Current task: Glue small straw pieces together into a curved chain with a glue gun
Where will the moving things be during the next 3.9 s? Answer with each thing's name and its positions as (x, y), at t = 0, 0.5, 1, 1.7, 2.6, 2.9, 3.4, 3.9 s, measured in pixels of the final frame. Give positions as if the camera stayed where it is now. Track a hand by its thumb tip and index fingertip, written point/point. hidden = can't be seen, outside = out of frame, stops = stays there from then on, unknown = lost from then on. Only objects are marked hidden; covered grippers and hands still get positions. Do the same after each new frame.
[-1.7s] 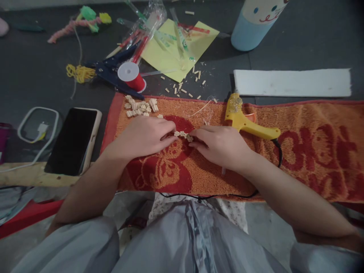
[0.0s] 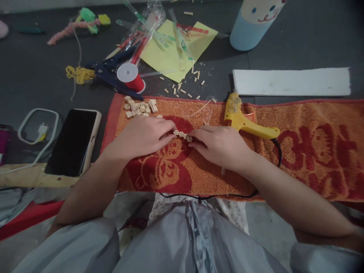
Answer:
small straw bundle piece: (176, 132) (176, 132) (176, 134) (176, 133) (176, 133) (176, 133) (176, 132) (174, 116)
left hand: (173, 134)/(169, 132) (172, 134)/(169, 132) (172, 136)/(167, 135) (173, 136)/(167, 134) (173, 135)/(167, 134) (173, 135)/(167, 133) (175, 135)/(170, 132) (173, 119)/(168, 116)
right hand: (194, 142)/(192, 139) (194, 142)/(192, 140) (193, 142)/(192, 139) (192, 142)/(192, 139) (192, 142)/(193, 139) (194, 139)/(196, 136) (242, 128)/(247, 112) (245, 129)/(244, 113)

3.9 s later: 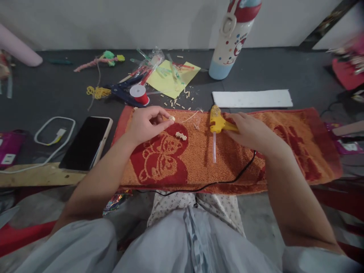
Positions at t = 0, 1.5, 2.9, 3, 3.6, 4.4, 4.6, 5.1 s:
yellow hot glue gun: (221, 124) (219, 111) (217, 115) stops
right hand: (226, 130)/(224, 119) (219, 123)/(213, 136) (215, 127)/(214, 141) (215, 127)/(214, 142) (214, 127)/(215, 142) (216, 127)/(217, 142) stops

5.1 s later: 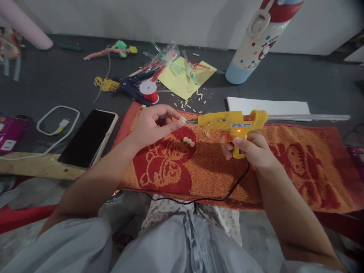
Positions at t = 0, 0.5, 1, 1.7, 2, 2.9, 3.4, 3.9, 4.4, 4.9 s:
yellow hot glue gun: (233, 124) (253, 122) (236, 138) (242, 138) stops
chain of glued straw pieces: (189, 141) (189, 141) (189, 141) (189, 141) (190, 141) (189, 139) (194, 131) (198, 127) (200, 129) (200, 130)
small straw bundle piece: (183, 121) (183, 123) (180, 135) (181, 138) (182, 138) (182, 138) (185, 130) (188, 128) stops
left hand: (185, 126)/(179, 121) (183, 127)/(178, 124) (178, 137)/(177, 136) (180, 140)/(175, 139) (180, 140)/(175, 140) (180, 140)/(176, 140) (184, 134)/(182, 131) (190, 130)/(187, 127) (191, 132)/(189, 131) (190, 132)/(188, 132)
right hand: (232, 138)/(231, 153) (242, 138)/(240, 129) (232, 146)/(233, 135) (193, 146)/(196, 145) (193, 146)/(196, 146) (193, 144)/(194, 145) (199, 135)/(195, 133) (200, 133)/(196, 129) (200, 135)/(197, 131) (200, 134)/(197, 132)

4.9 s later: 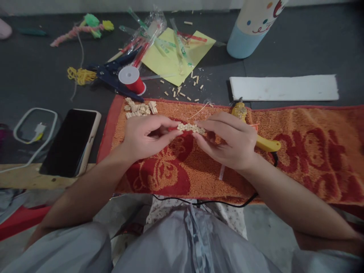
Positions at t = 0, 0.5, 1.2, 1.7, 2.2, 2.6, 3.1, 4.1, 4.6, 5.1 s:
chain of glued straw pieces: (192, 128) (192, 129) (191, 127) (188, 123) (188, 125) (188, 127) (187, 128) (189, 113) (199, 124) (198, 124)
small straw bundle piece: (181, 127) (181, 128) (179, 126) (178, 122) (178, 123) (178, 125) (178, 126) (178, 116) (186, 125) (185, 124)
left hand: (182, 130)/(180, 129) (183, 133)/(179, 130) (180, 130)/(179, 126) (177, 125)/(176, 121) (176, 126)/(175, 122) (178, 128)/(177, 125) (177, 128)/(178, 126) (184, 119)/(170, 122) (187, 131)/(180, 129) (185, 130)/(178, 127)
right hand: (195, 132)/(191, 129) (194, 134)/(192, 131) (192, 135)/(190, 127) (197, 129)/(190, 122) (197, 130)/(190, 124) (197, 131)/(190, 128) (197, 131)/(191, 129) (186, 133)/(189, 117) (185, 138)/(192, 135) (185, 139)/(189, 135)

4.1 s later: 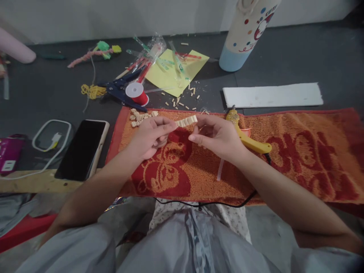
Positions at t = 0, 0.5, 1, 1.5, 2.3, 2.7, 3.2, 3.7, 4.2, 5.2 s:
chain of glued straw pieces: (187, 121) (195, 130) (194, 130) (167, 105) (187, 120) (194, 129) (188, 123) (188, 120) (191, 126) (200, 119)
small straw bundle piece: (177, 124) (184, 131) (184, 131) hidden hidden hidden hidden hidden (181, 125) (191, 119)
left hand: (183, 127)/(171, 129) (185, 137)/(179, 135) (184, 136)/(178, 133) (164, 112)/(158, 120) (183, 127)/(174, 132) (193, 133)/(185, 134) (187, 129)/(177, 134) (184, 127)/(173, 132) (181, 130)/(178, 126) (174, 124)/(171, 128)
right hand: (185, 138)/(187, 125) (183, 142)/(190, 139) (184, 143)/(187, 139) (206, 111)/(207, 121) (187, 131)/(188, 128) (185, 134)/(187, 137) (217, 111)/(217, 120) (216, 120)/(206, 119) (196, 138)/(193, 122) (205, 123)/(198, 118)

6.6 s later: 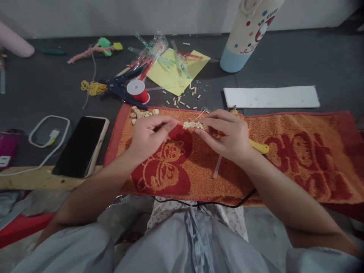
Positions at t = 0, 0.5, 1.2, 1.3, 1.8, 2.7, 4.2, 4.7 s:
chain of glued straw pieces: (194, 125) (195, 127) (190, 133) (190, 134) (191, 131) (197, 133) stops
small straw bundle piece: (186, 125) (185, 127) (180, 135) (181, 133) (183, 130) (187, 134) hidden (186, 132)
left hand: (177, 122)/(178, 127) (183, 135)/(184, 123) (177, 134)/(183, 131) (180, 135)/(182, 130) (184, 134)/(183, 127) (188, 137)/(189, 137) (185, 138)/(189, 135) (183, 135)/(184, 132)
right hand: (198, 130)/(194, 126) (198, 131)/(193, 125) (202, 132)/(189, 126) (201, 133)/(190, 128) (193, 136)/(188, 127) (193, 137)/(189, 132) (192, 134)/(191, 132) (191, 134)/(191, 131)

